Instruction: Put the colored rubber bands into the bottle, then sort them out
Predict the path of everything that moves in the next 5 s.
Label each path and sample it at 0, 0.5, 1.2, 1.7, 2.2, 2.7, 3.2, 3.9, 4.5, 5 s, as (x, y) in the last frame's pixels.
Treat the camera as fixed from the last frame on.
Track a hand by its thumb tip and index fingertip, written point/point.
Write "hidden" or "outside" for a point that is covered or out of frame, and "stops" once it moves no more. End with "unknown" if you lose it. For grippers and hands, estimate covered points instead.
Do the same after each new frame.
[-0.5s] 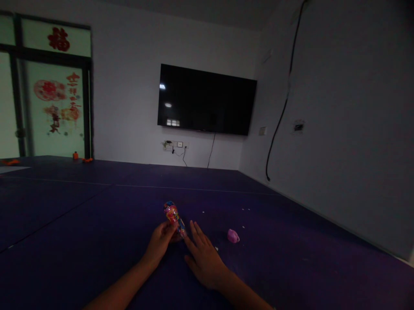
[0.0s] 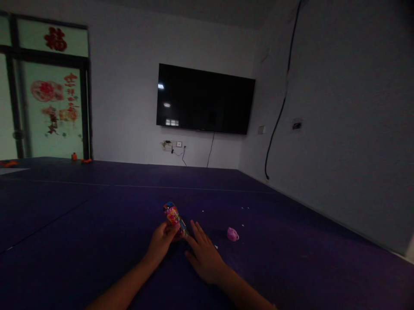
bunch of colored rubber bands: hidden hidden hidden hidden (182, 242) (182, 242) (183, 242) (184, 241) (183, 236) (183, 233)
right hand: (188, 255)/(182, 234) (187, 256)/(182, 233) (187, 257)/(182, 230) (187, 254)/(181, 237) (186, 257)/(182, 230) (185, 258)/(181, 232) (189, 246)/(185, 238) (191, 242)/(187, 248) (183, 250)/(179, 254) (188, 240)/(187, 248)

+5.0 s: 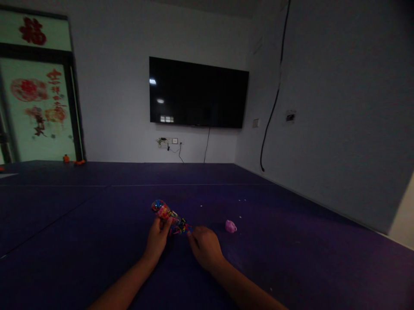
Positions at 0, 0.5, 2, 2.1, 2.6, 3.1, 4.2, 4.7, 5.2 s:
clear plastic bottle with pink label: (167, 215) (168, 215) (176, 208) (175, 208) (172, 207) (169, 207) (167, 206) (169, 205) (170, 207)
left hand: (173, 218)/(170, 218) (174, 218)/(173, 217) (178, 210)/(180, 213) (179, 210)/(180, 211) (176, 209)/(176, 210) (174, 207)/(174, 210) (172, 208)/(171, 210) (174, 208)/(174, 209) (175, 208)/(175, 211)
right hand: (187, 235)/(187, 243) (195, 224)/(192, 234) (180, 232)/(179, 210) (180, 231)/(179, 210) (181, 226)/(178, 215) (189, 216)/(184, 222) (192, 213)/(187, 208) stops

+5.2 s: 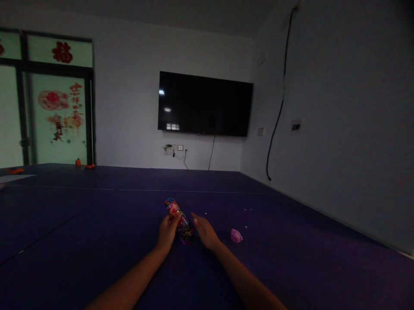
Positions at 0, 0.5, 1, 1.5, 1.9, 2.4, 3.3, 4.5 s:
right hand: (194, 221)/(190, 216) (201, 217)/(197, 219) (195, 228)/(198, 242) (191, 233)/(190, 243) (189, 238)/(184, 226) (189, 242)/(185, 231) (195, 225)/(191, 242) (189, 239)/(185, 222)

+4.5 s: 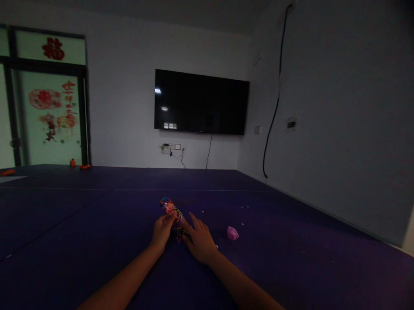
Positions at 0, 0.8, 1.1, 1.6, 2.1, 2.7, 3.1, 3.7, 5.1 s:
right hand: (184, 238)/(181, 220) (182, 240)/(180, 225) (184, 238)/(180, 225) (185, 240)/(179, 221) (183, 242)/(181, 219) (183, 241)/(180, 222) (187, 231)/(183, 227) (186, 228)/(183, 232) (179, 241)/(180, 221)

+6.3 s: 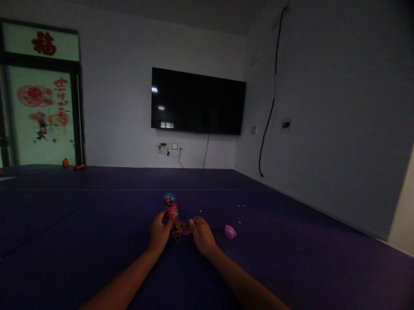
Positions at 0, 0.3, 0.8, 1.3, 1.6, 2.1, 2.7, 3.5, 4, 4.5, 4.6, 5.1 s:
left hand: (176, 214)/(173, 213) (173, 212)/(171, 213) (167, 211)/(168, 216) (180, 216)/(180, 219) (180, 217)/(180, 218) (173, 213)/(171, 213) (169, 211)/(167, 212) (169, 212)/(168, 214) (168, 212)/(168, 213) (174, 213)/(172, 213) stops
right hand: (190, 220)/(185, 232) (181, 234)/(177, 225) (179, 239)/(177, 221) (178, 241)/(180, 217) (178, 240)/(179, 218) (181, 234)/(179, 227) (191, 219)/(187, 232) (180, 238)/(175, 240) (191, 224)/(187, 234) (194, 220)/(192, 223) (193, 220)/(191, 217) (191, 217)/(190, 208)

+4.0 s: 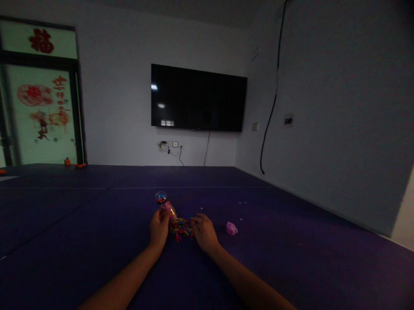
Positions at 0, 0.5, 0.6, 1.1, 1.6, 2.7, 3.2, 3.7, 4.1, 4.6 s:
clear plastic bottle with pink label: (166, 208) (171, 208) (171, 208) (172, 208) (173, 207) (176, 210) (171, 207) (178, 208) (173, 206) (174, 207)
left hand: (169, 209)/(169, 210) (175, 210)/(173, 211) (175, 210)/(174, 211) (175, 211)/(174, 211) (175, 210)/(175, 210) (179, 211)/(180, 213) (175, 210)/(174, 211) (180, 214)/(177, 208) (177, 212)/(175, 210) (177, 213)/(175, 211)
right hand: (192, 221)/(188, 231) (195, 217)/(193, 220) (194, 217)/(192, 215) (192, 215)/(192, 206) (194, 209)/(194, 200) (184, 239)/(182, 220) (192, 221)/(189, 234) (194, 219)/(192, 235) stops

